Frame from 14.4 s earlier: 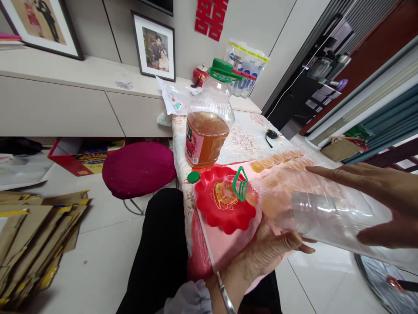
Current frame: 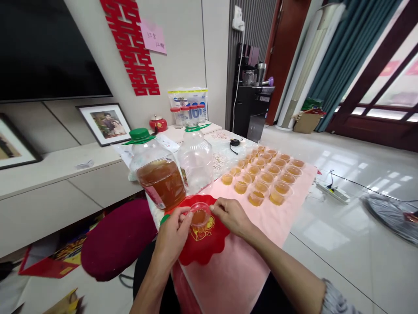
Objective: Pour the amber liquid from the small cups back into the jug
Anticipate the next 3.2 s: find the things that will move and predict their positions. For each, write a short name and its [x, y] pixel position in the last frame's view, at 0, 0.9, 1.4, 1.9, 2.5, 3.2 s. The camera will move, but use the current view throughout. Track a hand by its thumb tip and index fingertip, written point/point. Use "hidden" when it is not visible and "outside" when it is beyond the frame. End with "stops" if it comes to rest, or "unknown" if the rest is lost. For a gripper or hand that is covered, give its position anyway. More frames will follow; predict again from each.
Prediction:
small clear plastic cup of amber liquid: [200, 215] [251, 218] [280, 214] [278, 207] stops
left hand: [194, 212]/[192, 212] [246, 210]/[241, 208] [272, 206]/[270, 204] [273, 203]/[268, 201] [274, 206]/[266, 201] [275, 207]/[270, 203]
right hand: [210, 207]/[217, 215] [260, 209]/[268, 222] [290, 204]/[296, 218] [286, 198]/[289, 211] [290, 199]/[291, 214] [287, 199]/[290, 209]

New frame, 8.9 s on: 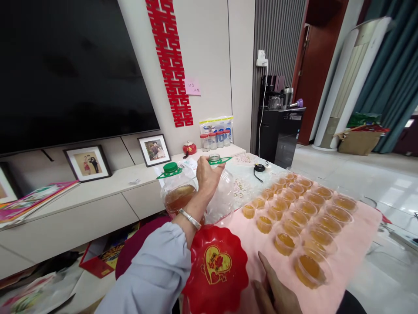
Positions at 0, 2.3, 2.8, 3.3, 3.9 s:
clear empty plastic jug with green handle: [219, 191] hidden hidden [208, 235] [204, 242]
small clear plastic cup of amber liquid: [310, 269] [310, 269] [312, 267] [314, 274] [239, 190]
right hand: [261, 281]/[263, 255] [333, 301]/[348, 292] [297, 268]/[314, 257] [301, 281]/[310, 259] [230, 202]/[234, 182]

